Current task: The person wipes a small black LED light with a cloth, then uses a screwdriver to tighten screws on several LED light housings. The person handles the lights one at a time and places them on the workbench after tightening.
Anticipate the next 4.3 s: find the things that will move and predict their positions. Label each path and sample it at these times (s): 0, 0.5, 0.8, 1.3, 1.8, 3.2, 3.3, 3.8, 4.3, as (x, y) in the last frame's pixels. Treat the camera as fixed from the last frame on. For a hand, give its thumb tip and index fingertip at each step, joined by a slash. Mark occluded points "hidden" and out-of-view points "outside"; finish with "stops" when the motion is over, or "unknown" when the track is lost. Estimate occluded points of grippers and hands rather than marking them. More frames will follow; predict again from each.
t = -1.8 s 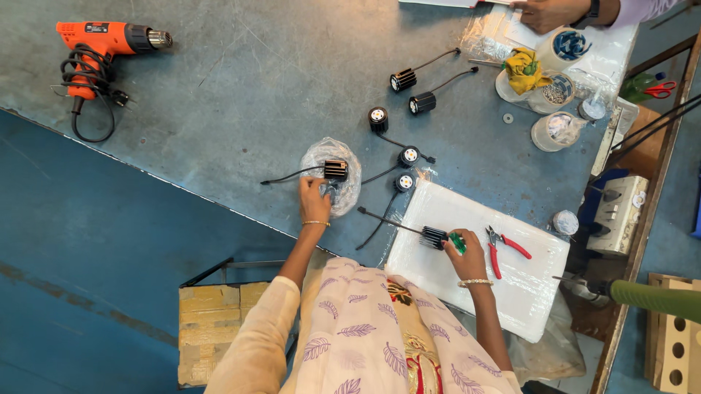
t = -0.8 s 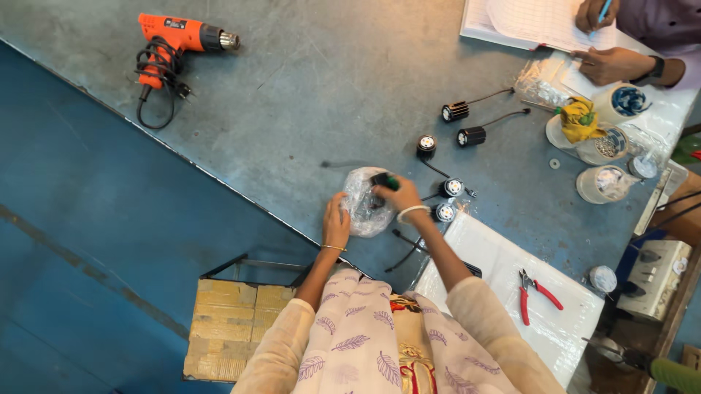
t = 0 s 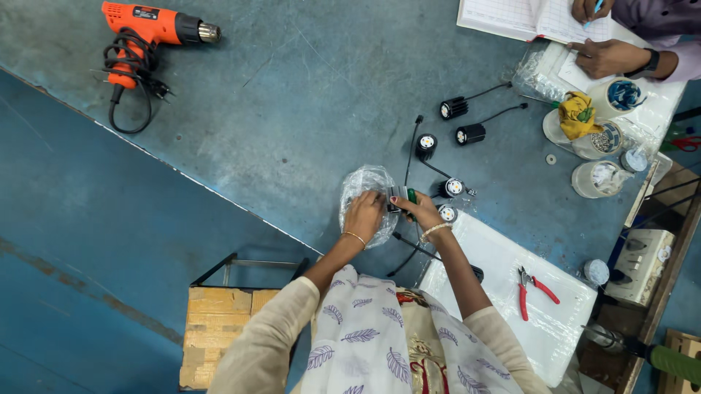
green-handled screwdriver: (413, 199) (410, 203) (402, 203) (410, 201) (411, 197) (464, 274) (475, 279) (476, 275) (467, 266)
black LED light with cable: (395, 200) (399, 204) (398, 205) (406, 202) (405, 200) (432, 233) stops
clear plastic bag of screws: (367, 201) (379, 203) (393, 203) (393, 208) (403, 222) stops
black LED light with cable: (476, 275) (476, 275) (476, 275) (476, 275) (476, 275) hidden hidden (448, 258) (448, 258)
left hand: (380, 208)/(384, 196) (379, 198)/(378, 196) (357, 193)/(355, 190) (352, 201)/(351, 196) (368, 262)/(367, 257) (434, 256)/(440, 259) (447, 261)/(449, 265) (448, 267)/(454, 247) (448, 269)/(454, 249)
right hand: (393, 199)/(398, 203) (390, 205)/(394, 206) (385, 216)/(393, 202) (390, 211)/(403, 196) (390, 206)/(405, 192) (446, 268)/(447, 257) (457, 272)/(457, 263) (466, 272)/(469, 267) (463, 266)/(466, 263)

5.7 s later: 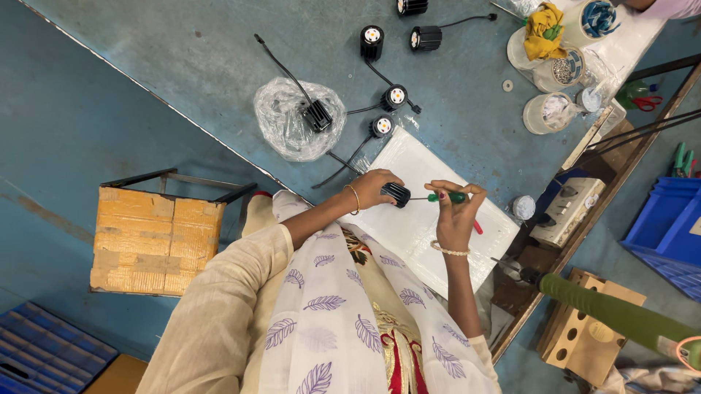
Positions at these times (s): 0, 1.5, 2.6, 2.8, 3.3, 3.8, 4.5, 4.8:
green-handled screwdriver: (442, 198) (435, 198) (434, 199) (433, 199) (426, 200) (429, 199) (424, 205) (431, 204)
left hand: (394, 204)/(401, 185) (395, 206)/(402, 188) (396, 205)/(404, 188) (396, 205)/(405, 189) (403, 202)/(410, 196) (403, 205)/(410, 198) (394, 215)/(416, 198) (403, 207)/(414, 186)
right hand: (441, 190)/(456, 191) (434, 195)/(443, 190) (433, 196)/(442, 192) (430, 197)/(440, 193) (421, 199)/(423, 192) (421, 195)/(429, 192) (422, 201)/(428, 200) (427, 200)/(432, 200)

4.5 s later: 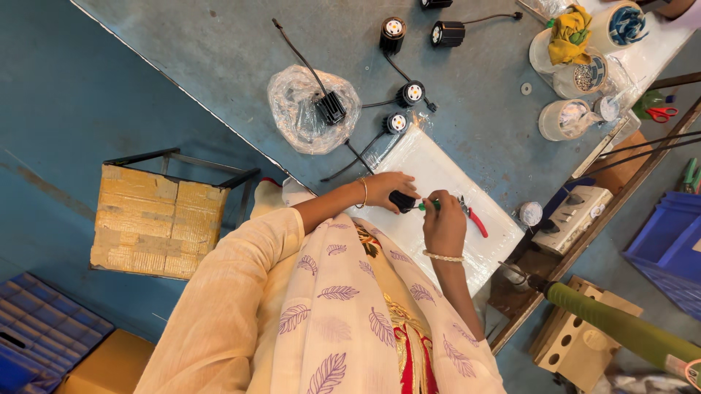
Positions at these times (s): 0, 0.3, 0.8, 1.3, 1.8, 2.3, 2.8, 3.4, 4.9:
green-handled screwdriver: (428, 205) (436, 203) (438, 193) (440, 187) (440, 187) (441, 186) (442, 185) (447, 186) hidden
black LED light with cable: (402, 201) (406, 194) (407, 186) (409, 185) (411, 185) (412, 184) (413, 187) (417, 191) (405, 187)
left hand: (398, 214)/(420, 197) (407, 206)/(418, 185) (411, 198)/(419, 181) (412, 200)/(420, 182) (414, 200)/(421, 181) (416, 198)/(424, 180) (417, 200)/(424, 183) (421, 204)/(428, 187) (412, 206)/(430, 187)
right hand: (426, 201)/(433, 200) (432, 200)/(437, 199) (442, 198)/(439, 193) (431, 182)/(443, 176) (430, 182)/(444, 172) (432, 179)/(445, 173) (433, 179)/(447, 169) (441, 184)/(451, 178) (432, 190)/(447, 188)

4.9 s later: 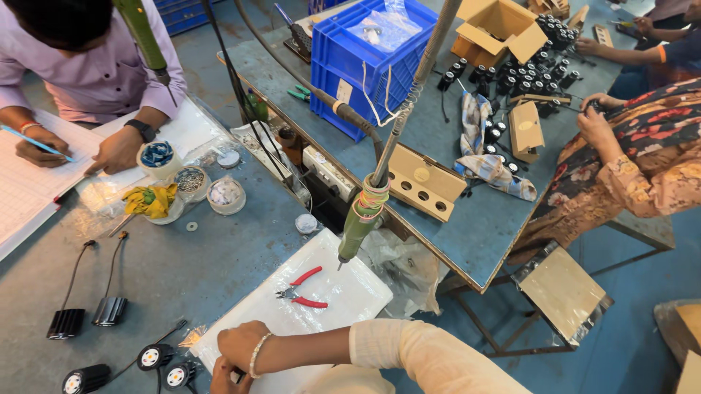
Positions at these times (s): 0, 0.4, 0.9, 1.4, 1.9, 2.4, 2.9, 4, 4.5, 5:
green-handled screwdriver: hidden hidden hidden hidden hidden (213, 352) (204, 357) (198, 364) (199, 360) (201, 358)
black LED light with cable: (237, 375) (223, 374) outside outside outside outside outside stops
left hand: (261, 365)/(242, 343) (247, 365)/(229, 349) (227, 384)/(206, 370) (224, 387)/(204, 374) (232, 381)/(209, 370) (229, 379)/(207, 372) (218, 378)/(199, 373) (221, 375)/(201, 372) stops
right hand: (230, 366)/(232, 347) (218, 362)/(224, 353) (205, 368)/(205, 356) (198, 373)/(204, 359) (196, 375)/(206, 358) (202, 361)/(209, 349) (192, 365)/(200, 353) (196, 362)/(195, 357) (194, 358)/(195, 352) (191, 363)/(204, 349)

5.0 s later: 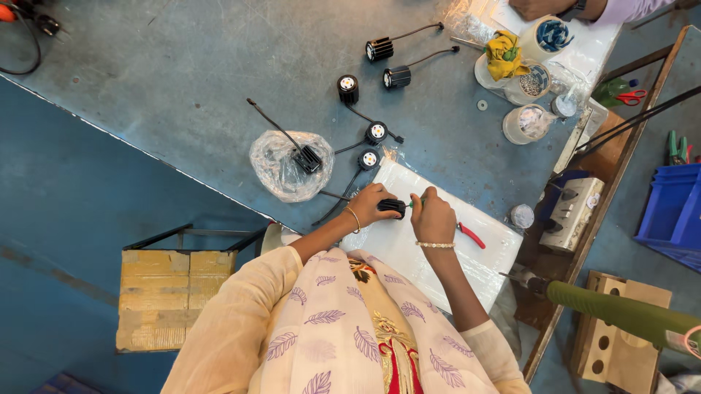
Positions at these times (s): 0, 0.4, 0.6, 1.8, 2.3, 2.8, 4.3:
green-handled screwdriver: (416, 201) (433, 205) (452, 213) (461, 217) (466, 224) (463, 225) (460, 207)
black LED light with cable: (391, 207) (389, 210) (391, 204) (403, 157) stops
black LED light with cable: (347, 89) (347, 89) (347, 89) (341, 102) (414, 172) (400, 206) (429, 165)
left hand: (397, 218)/(395, 200) (391, 221)/(400, 200) (393, 215)/(397, 199) (353, 111)/(339, 93) (406, 188)/(412, 156) (399, 220)/(394, 196) (400, 96)/(381, 68)
right hand: (412, 195)/(423, 201) (433, 197)/(434, 204) (458, 208)/(454, 212) (467, 214)/(462, 217) (472, 221)/(467, 222) (468, 224)/(464, 223) (465, 206)/(461, 207)

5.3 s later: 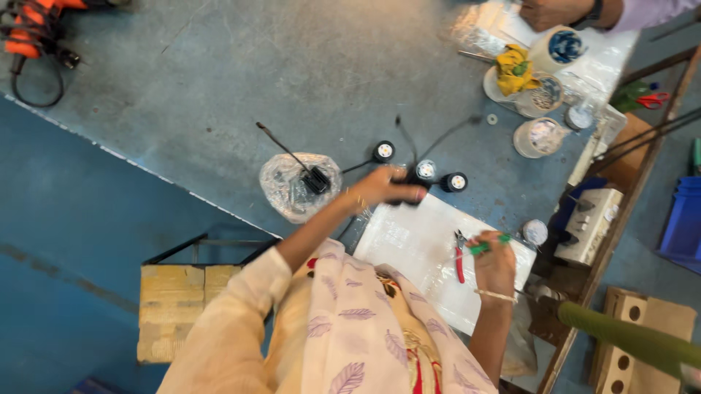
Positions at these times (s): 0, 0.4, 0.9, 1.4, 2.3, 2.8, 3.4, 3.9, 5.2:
green-handled screwdriver: (484, 245) (417, 246) (422, 260) (417, 249) (450, 236) (447, 238) (386, 219) (336, 220) (335, 221)
black LED light with cable: (407, 186) (411, 235) (427, 238) (423, 231) (425, 244) stops
black LED light with cable: (399, 197) (395, 235) (383, 213) stops
left hand: (420, 196)/(420, 190) (411, 235)/(403, 238) (384, 221)/(381, 192) (393, 230)/(411, 210) (300, 192)/(303, 187) (314, 198)/(317, 189) (308, 200)/(304, 178) (300, 201)/(297, 199) (319, 206)/(313, 202)
right hand: (491, 237)/(484, 237) (395, 245)/(408, 231) (433, 240)/(416, 237) (432, 229)/(409, 236) (440, 231)/(436, 231) (437, 233)/(434, 233) (373, 219)/(373, 210) (333, 224)/(325, 204) (329, 223)/(322, 206)

